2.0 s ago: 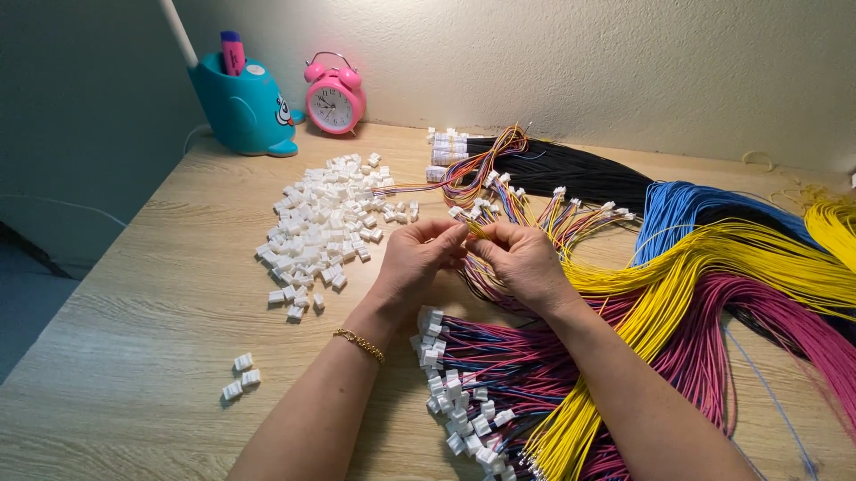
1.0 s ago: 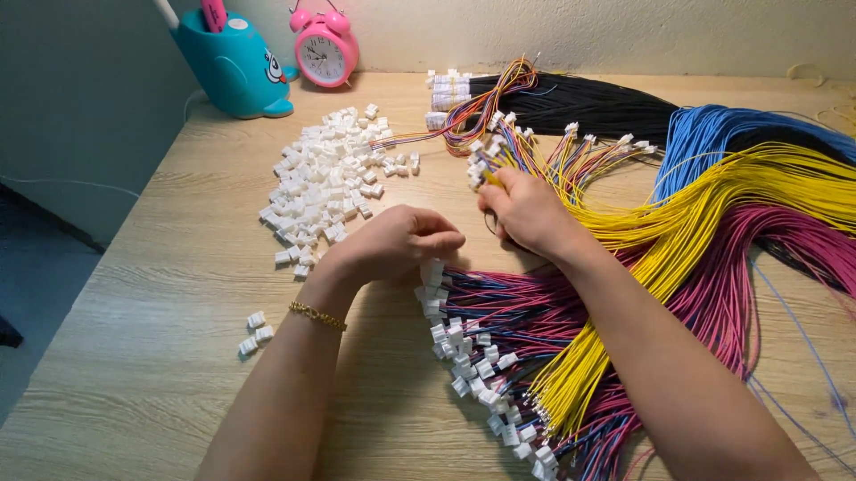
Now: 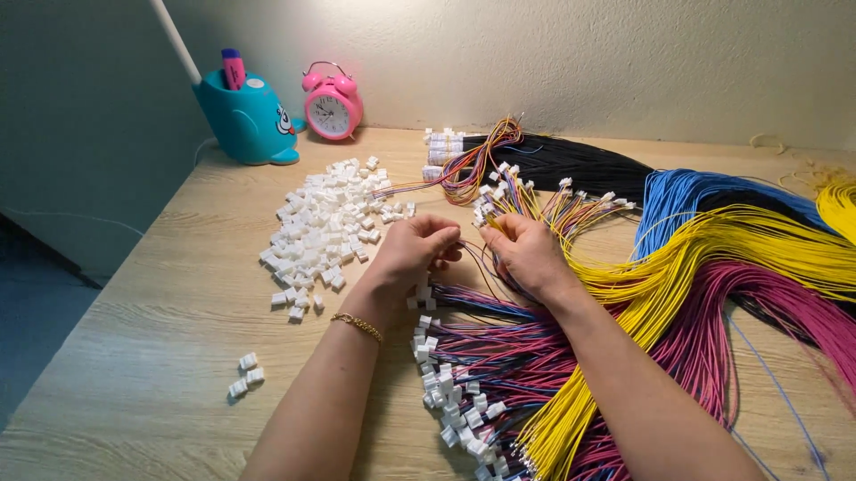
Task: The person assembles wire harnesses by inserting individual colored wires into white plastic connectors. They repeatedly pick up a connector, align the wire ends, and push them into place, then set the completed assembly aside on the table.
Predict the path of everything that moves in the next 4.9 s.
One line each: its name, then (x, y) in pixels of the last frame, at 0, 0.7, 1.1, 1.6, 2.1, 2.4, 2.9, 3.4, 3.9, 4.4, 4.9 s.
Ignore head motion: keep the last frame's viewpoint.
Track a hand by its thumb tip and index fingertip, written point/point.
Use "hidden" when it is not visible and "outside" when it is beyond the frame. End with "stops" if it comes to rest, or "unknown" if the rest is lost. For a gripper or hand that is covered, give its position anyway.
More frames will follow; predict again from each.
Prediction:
right hand: (486, 232)/(483, 237) (472, 241)/(472, 241) (471, 243)/(474, 244) (476, 243)/(478, 248) (466, 245)/(469, 247) (469, 241)/(474, 243) (472, 242)/(474, 246) (474, 240)/(476, 245) (471, 242)/(473, 248) (475, 239)/(477, 244) (468, 243)/(473, 244)

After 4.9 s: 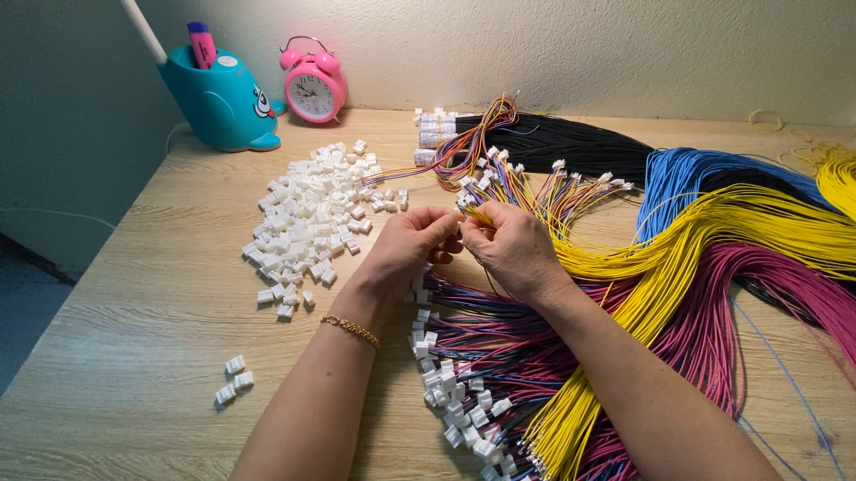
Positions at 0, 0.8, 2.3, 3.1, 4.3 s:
left hand: (461, 215)/(463, 220) (449, 213)/(457, 207) (464, 218)/(462, 218) (462, 223)/(459, 225) (444, 224)/(450, 222)

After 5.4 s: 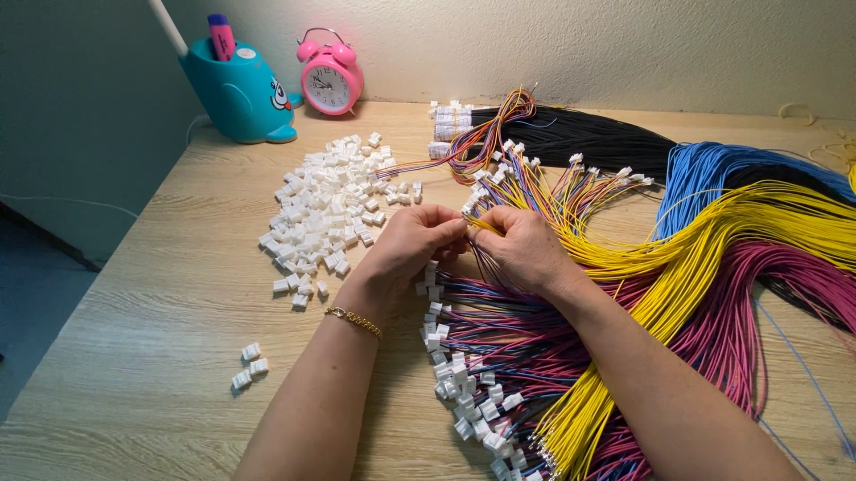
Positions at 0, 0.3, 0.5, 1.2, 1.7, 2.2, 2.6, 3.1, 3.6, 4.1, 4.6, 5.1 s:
white connector with colored wires: (467, 228) (467, 226) (465, 221) (463, 219) (466, 221) (465, 221) (468, 220) (468, 217) (473, 217) (475, 200) hidden hidden
left hand: (467, 224)/(467, 224) (468, 222)/(468, 225) (467, 215)/(466, 219) (462, 213)/(463, 215) (465, 214)/(465, 217) (467, 215)/(466, 219) (469, 219)/(468, 222) (469, 215)/(469, 209) (477, 217)/(474, 211) (472, 218)/(471, 210) (448, 216)/(447, 204) (450, 241)/(455, 243)
right hand: (478, 233)/(474, 233) (473, 231)/(471, 233) (476, 228)/(474, 229) (477, 232)/(478, 232) (475, 230)/(476, 231) (474, 227)/(475, 231) (475, 228)/(473, 229) (472, 220)/(467, 226) (472, 223)/(469, 226) (480, 211)/(478, 217) (466, 234)/(465, 243) (469, 230)/(472, 241)

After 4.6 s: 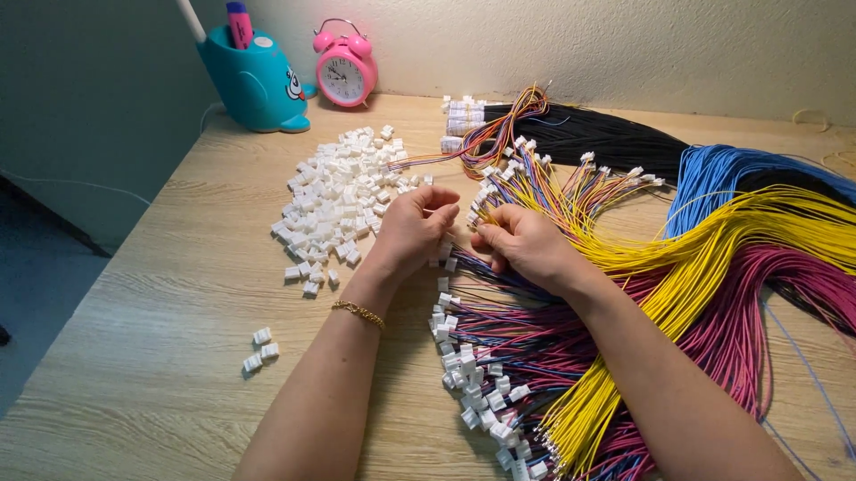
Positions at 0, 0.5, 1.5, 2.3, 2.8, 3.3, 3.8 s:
white connector with colored wires: (445, 249) (448, 246) (474, 220) stops
left hand: (461, 209)/(459, 197) (461, 234)/(466, 236) (469, 210)/(476, 210) (478, 213)/(482, 215) (475, 208)/(476, 204) (477, 207)/(478, 206) (470, 214)/(472, 222)
right hand: (478, 227)/(476, 236) (481, 223)/(483, 234) (486, 228)/(488, 228) (478, 225)/(478, 227) (477, 206)/(479, 205) (475, 223)/(477, 227) (476, 223)/(485, 232)

